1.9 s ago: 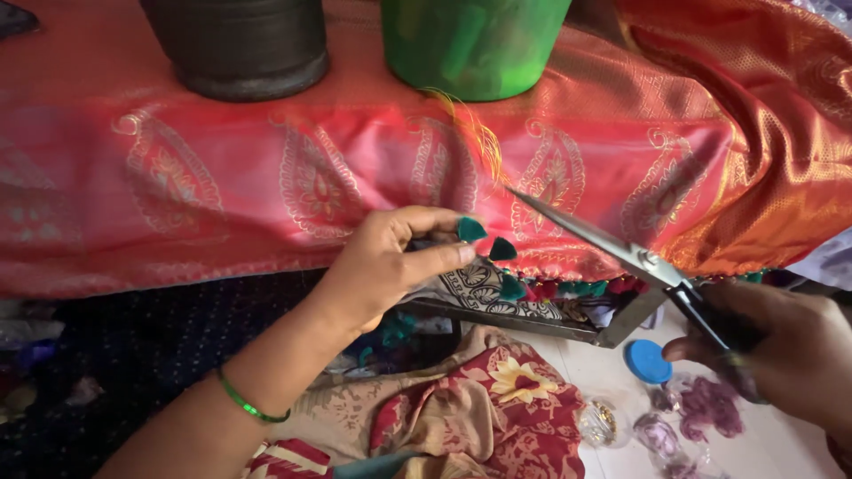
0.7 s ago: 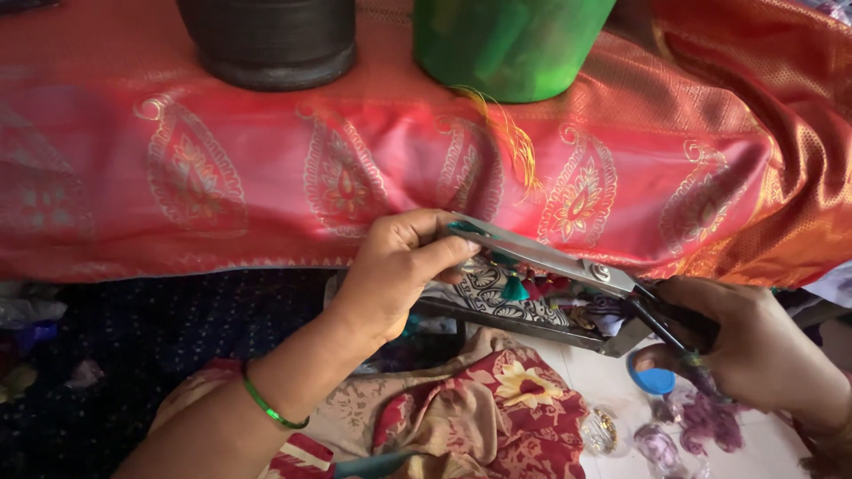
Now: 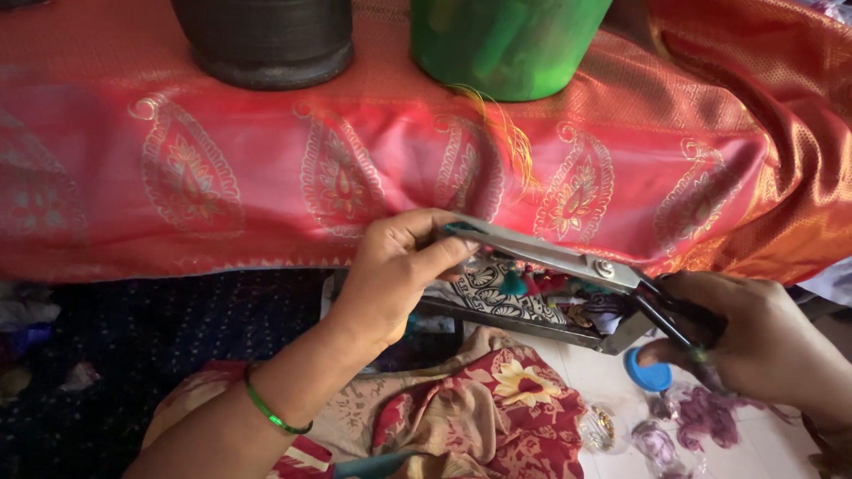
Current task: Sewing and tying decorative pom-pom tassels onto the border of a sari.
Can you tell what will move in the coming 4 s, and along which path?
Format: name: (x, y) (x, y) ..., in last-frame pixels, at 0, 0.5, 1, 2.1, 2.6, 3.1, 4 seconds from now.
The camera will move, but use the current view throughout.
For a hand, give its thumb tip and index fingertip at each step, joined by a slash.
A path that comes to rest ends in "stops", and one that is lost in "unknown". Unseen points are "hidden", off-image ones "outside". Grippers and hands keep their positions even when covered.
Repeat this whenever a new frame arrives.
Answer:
black-handled steel scissors: (615, 274) (664, 362) hidden (518, 427) (503, 417) stops
red silk sari with gold paisleys: (462, 189) (463, 188) (466, 187) (448, 186) (446, 163) (458, 165) (458, 165)
left hand: (468, 243)/(482, 233) (463, 355)/(461, 337) (455, 281)/(455, 256) (386, 235)/(428, 245) (453, 246)/(465, 248) (346, 250)/(365, 241) (310, 341)/(303, 341)
right hand: (641, 353)/(659, 299) (672, 416)/(675, 377) unknown

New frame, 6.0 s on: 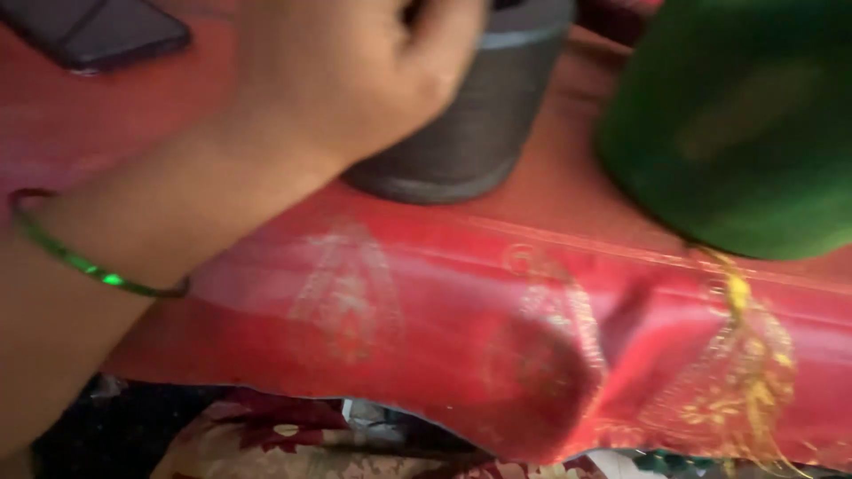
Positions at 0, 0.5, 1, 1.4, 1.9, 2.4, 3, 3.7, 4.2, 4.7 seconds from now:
red silk sari with gold paisleys: (699, 386) (699, 386) (699, 386) (715, 330) (678, 297) (678, 297) (643, 283) (654, 299) stops
maroon thread bundle: hidden hidden hidden outside (809, 431) outside (587, 397) (590, 408) (593, 387) (582, 391)
black pot: (459, 113) (407, 81) (344, 102) stops
left hand: outside/(431, 23) outside/(372, 14) (586, 153)/(579, 148) (634, 267)/(665, 217) (576, 465)/(596, 440) outside (589, 369)/(594, 375) (599, 373)/(601, 404) (596, 361)/(608, 357) (590, 350)/(605, 344)

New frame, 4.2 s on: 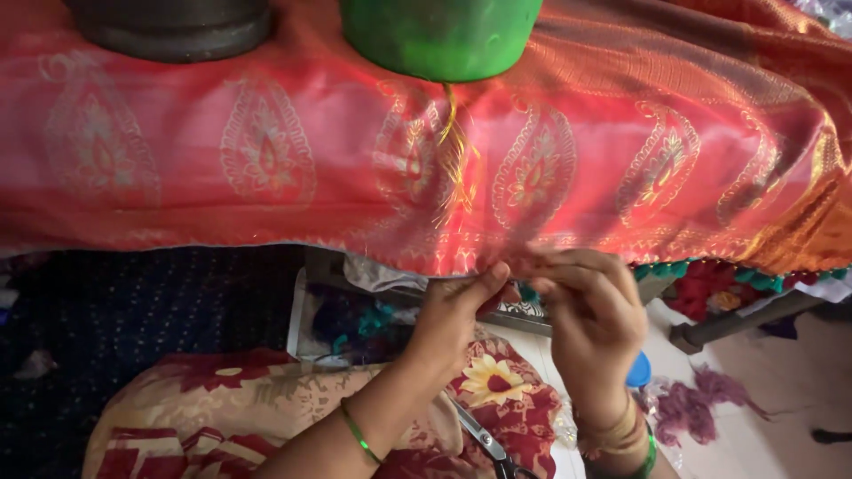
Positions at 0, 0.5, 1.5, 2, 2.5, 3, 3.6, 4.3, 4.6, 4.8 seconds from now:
red silk sari with gold paisleys: (526, 180) (520, 180) (538, 175) (490, 177) (492, 220) (498, 212) (492, 173) (498, 178) (509, 177) (513, 182)
turquoise comb: (332, 477) (332, 477) (332, 477) (332, 477) (332, 477) (314, 474) (541, 361) (539, 316) (471, 426) (396, 451)
maroon thread bundle: (503, 295) (493, 301) (523, 320) (482, 285) (476, 314) (502, 274) (486, 294) (470, 320) (465, 308) (495, 307)
thin metal needle hook: (539, 259) (547, 248) hidden hidden outside outside outside outside hidden hidden
left hand: (502, 270)/(514, 265) (495, 260)/(509, 253) (500, 286)/(508, 273) (476, 281)/(485, 286) (514, 261)/(510, 252) (510, 250)/(517, 261) (500, 256)/(507, 272) (496, 261)/(503, 282) (499, 262)/(508, 280) (493, 286)/(505, 294)
right hand: (547, 274)/(548, 269) (562, 233)/(559, 236) unknown

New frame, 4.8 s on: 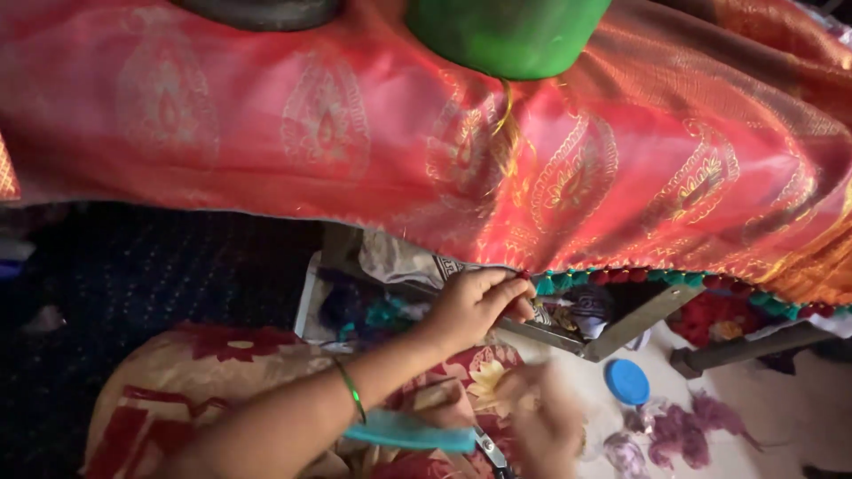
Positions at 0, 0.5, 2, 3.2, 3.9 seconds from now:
maroon thread bundle: (519, 306) hidden hidden (502, 347) (513, 313)
left hand: (520, 284)/(530, 295) (527, 287)/(529, 268) (511, 287)/(505, 290) (511, 290)/(519, 295) (513, 289)/(522, 295)
right hand: (508, 389)/(500, 378) (535, 284)/(522, 293) (511, 258)/(503, 259) (515, 353)/(516, 302) (510, 357)/(520, 320)

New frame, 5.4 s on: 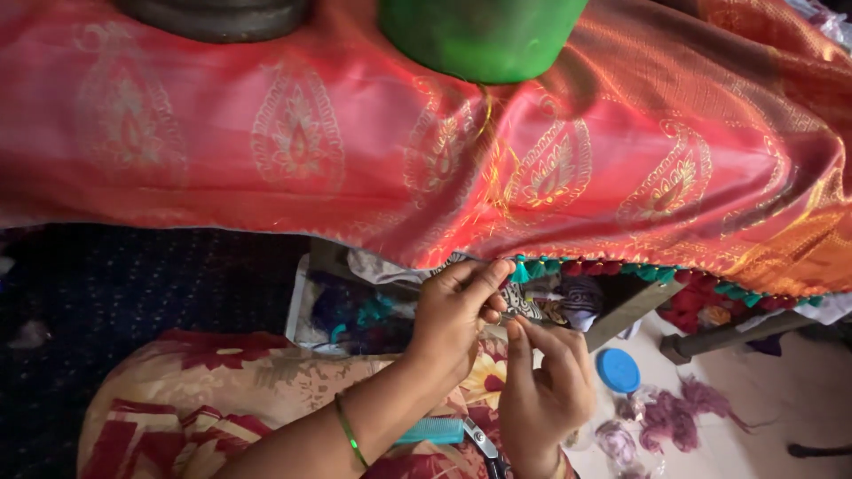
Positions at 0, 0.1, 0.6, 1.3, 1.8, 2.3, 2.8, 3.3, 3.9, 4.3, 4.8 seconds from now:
red silk sari with gold paisleys: (539, 170) (540, 172) (541, 176) (544, 176) (548, 186) (551, 169) (571, 176) (564, 182) (581, 183) (575, 185) (597, 188)
maroon thread bundle: (503, 283) (503, 284) (497, 295) (491, 297) (478, 331) (475, 325) (482, 327) (489, 330) (498, 335) (504, 338) hidden
left hand: (501, 268)/(506, 274) (499, 269)/(506, 273) (498, 270)/(506, 275) (500, 279)/(500, 289) (518, 305)/(502, 310) (511, 295)/(502, 294) (513, 282)/(514, 269) (514, 291)/(516, 290) (521, 293)/(523, 283) (522, 301)/(525, 296) (527, 296)/(526, 284)
right hand: (517, 326)/(525, 323) (517, 326)/(525, 323) (512, 323)/(521, 330) (616, 348)/(606, 346) (570, 308)/(560, 279) (541, 280)/(524, 264) (526, 258)/(508, 245) (555, 301)/(554, 290) (534, 267)/(519, 254) (571, 310)/(566, 299) (540, 284)/(532, 274)

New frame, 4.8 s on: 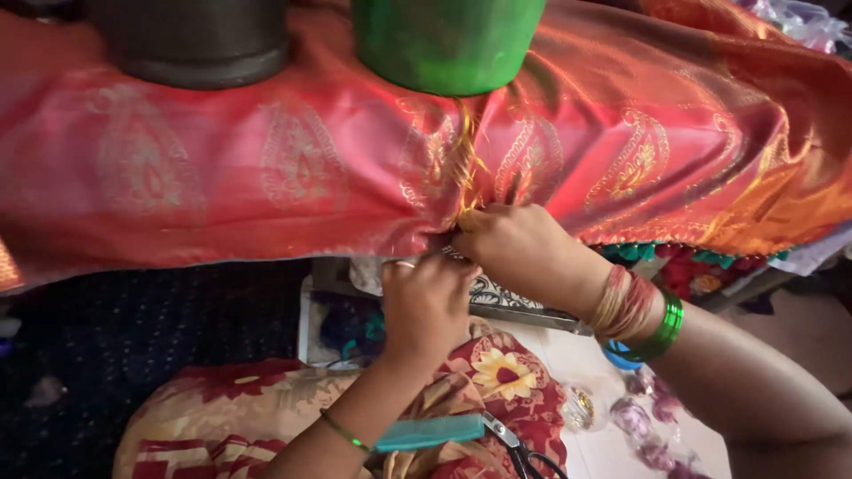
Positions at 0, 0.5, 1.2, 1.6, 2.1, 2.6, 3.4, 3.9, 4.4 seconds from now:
red silk sari with gold paisleys: (519, 166) (493, 169) (487, 169) (486, 171) stops
left hand: (472, 275)/(470, 265) (478, 275)/(473, 269) (454, 267)/(448, 264) (444, 251)/(451, 260) (449, 262)/(443, 261) (466, 279)/(469, 270) (472, 286)/(470, 282) (473, 305)/(475, 297) (452, 278)/(463, 255)
right hand: (479, 262)/(471, 253) (494, 264)/(496, 261) (479, 265)/(477, 270) (473, 267)/(474, 269) (469, 267)/(474, 268) (493, 276)/(487, 270) (489, 279)/(484, 264) (491, 267)/(494, 262) (485, 291)/(483, 288)

